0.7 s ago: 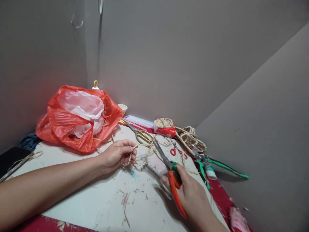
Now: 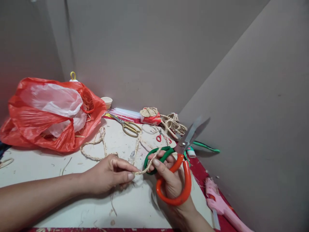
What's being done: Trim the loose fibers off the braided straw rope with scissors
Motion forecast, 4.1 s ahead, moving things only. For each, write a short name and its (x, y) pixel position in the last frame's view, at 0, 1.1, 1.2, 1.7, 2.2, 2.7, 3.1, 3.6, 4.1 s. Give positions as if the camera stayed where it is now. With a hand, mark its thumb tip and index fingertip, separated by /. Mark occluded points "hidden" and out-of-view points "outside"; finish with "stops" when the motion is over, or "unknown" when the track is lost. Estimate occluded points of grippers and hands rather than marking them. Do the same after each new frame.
large scissors with orange and green handles: (180, 150) (179, 159) (178, 158) (176, 159) (158, 155) (149, 158) (146, 158) stops
braided straw rope: (138, 173) (138, 178) (139, 177) (138, 175) (117, 150) (116, 146) (117, 148) (116, 151) (116, 151)
left hand: (135, 177)/(142, 177) (142, 184)/(142, 190) (141, 180)/(143, 183) (137, 174)/(139, 183) (120, 145)/(119, 145) (117, 142)/(117, 144) (118, 143)/(119, 150) (119, 145)/(119, 152) (119, 146)/(119, 152)
right hand: (154, 159)/(157, 155) (148, 166)/(151, 168) (148, 166)/(151, 168) (147, 170)/(147, 167) (147, 162)/(150, 163) (146, 167)/(153, 163) (144, 167)/(152, 162) (146, 165)/(155, 160) (144, 166)/(154, 163)

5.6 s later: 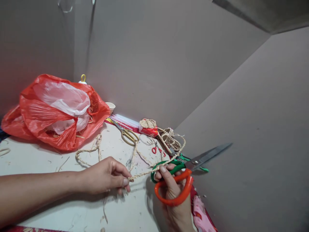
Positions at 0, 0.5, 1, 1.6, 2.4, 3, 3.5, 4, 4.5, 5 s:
large scissors with orange and green handles: (189, 166) (185, 165) (156, 158) (143, 166) (140, 166) (141, 166) (154, 161) (146, 166) stops
braided straw rope: (134, 178) (133, 182) (121, 152) (118, 152) (114, 157) (114, 157) (115, 154) (117, 155) stops
left hand: (133, 182)/(132, 185) (133, 191)/(126, 185) (124, 152)/(123, 154) (122, 152)/(124, 149) (120, 151)/(120, 149) (121, 151)/(118, 148) (120, 149)/(121, 141) (122, 150)/(124, 142) (122, 151)/(128, 144) (123, 151)/(126, 147)
right hand: (162, 168)/(168, 168) (159, 166)/(164, 166) (149, 166)/(153, 166) (140, 175)/(148, 169) (140, 175)/(149, 175) (140, 176)/(149, 177) (148, 171)/(154, 169) (141, 175)/(150, 170) (140, 176)/(149, 175) (141, 175)/(150, 171)

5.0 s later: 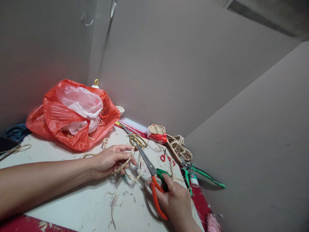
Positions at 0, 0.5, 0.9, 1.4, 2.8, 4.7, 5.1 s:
large scissors with orange and green handles: (154, 173) (154, 176) (151, 176) (149, 176) (186, 171) (212, 173) (205, 190)
braided straw rope: (129, 160) (126, 155) (128, 157) (127, 160) (144, 177) (126, 188) (161, 202)
left hand: (135, 155)/(137, 152) (131, 149)/(135, 146) (132, 152)/(134, 149) (131, 153)/(133, 149) (146, 184)/(141, 180) (86, 159)/(84, 144) (173, 203)/(161, 186)
right hand: (151, 182)/(160, 180) (150, 188)/(156, 176) (148, 186)/(155, 177) (145, 187)/(154, 182) (166, 181)/(165, 179) (205, 171)/(195, 165) (187, 202)/(185, 189)

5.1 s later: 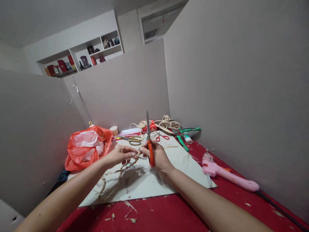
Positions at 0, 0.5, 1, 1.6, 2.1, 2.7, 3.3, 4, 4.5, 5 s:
large scissors with orange and green handles: (149, 140) (148, 140) (147, 142) (146, 156) (146, 155) (150, 138) (150, 139) (149, 142) (148, 151) (146, 150)
braided straw rope: (135, 159) (135, 154) (135, 153) (126, 154) (124, 151) (140, 153) (137, 156) (133, 151) (126, 148) (124, 148)
left hand: (137, 155)/(139, 154) (136, 156)/(136, 156) (135, 158)/(138, 154) (127, 148)/(128, 151) (125, 145)/(124, 148) (138, 154)/(141, 160) (136, 155)/(141, 162) (132, 149)/(134, 149) (125, 141)/(127, 140) (124, 140)/(127, 140)
right hand: (139, 150)/(146, 147) (138, 150)/(143, 147) (139, 149)/(145, 149) (142, 163)/(148, 160) (142, 161)/(148, 159) (141, 147)/(147, 148) (140, 148)/(145, 148) (142, 148)/(148, 152) (147, 158)/(150, 153) (147, 155)/(149, 152)

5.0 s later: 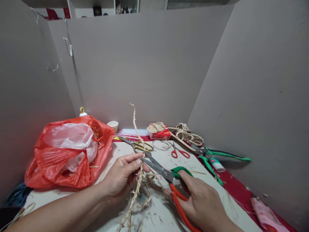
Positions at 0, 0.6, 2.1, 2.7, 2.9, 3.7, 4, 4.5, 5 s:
braided straw rope: (141, 173) (137, 174) (137, 175) (137, 175) (138, 174) (136, 174) stops
left hand: (144, 159)/(144, 156) (142, 158)/(142, 161) (142, 161)/(139, 158) (141, 160)/(139, 156) (141, 159)/(139, 156) (143, 161)/(146, 154) (141, 162)/(143, 152) (142, 163)/(142, 150) (141, 164)/(140, 151)

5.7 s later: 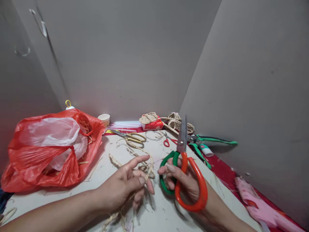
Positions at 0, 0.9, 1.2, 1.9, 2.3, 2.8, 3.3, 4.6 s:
large scissors with orange and green handles: (181, 149) (193, 152) (190, 151) (161, 164) (160, 164) (159, 165) (158, 165) (183, 151)
braided straw rope: (147, 177) (157, 185) (153, 179) (124, 153) (127, 163) (126, 163) (126, 164) (152, 180)
left hand: (147, 177)/(148, 156) (155, 188)/(157, 189) (150, 181)/(155, 183) (127, 147)/(129, 144) (130, 150)/(132, 149) (130, 150)/(131, 149) (127, 147)/(130, 147) (154, 185)/(151, 188)
right hand: (167, 164)/(168, 171) (168, 165)/(178, 164) (167, 166)/(176, 165) (163, 176)/(168, 168) (160, 175)/(170, 169) (160, 176)/(169, 170) (159, 176)/(169, 175) (170, 163)/(168, 170)

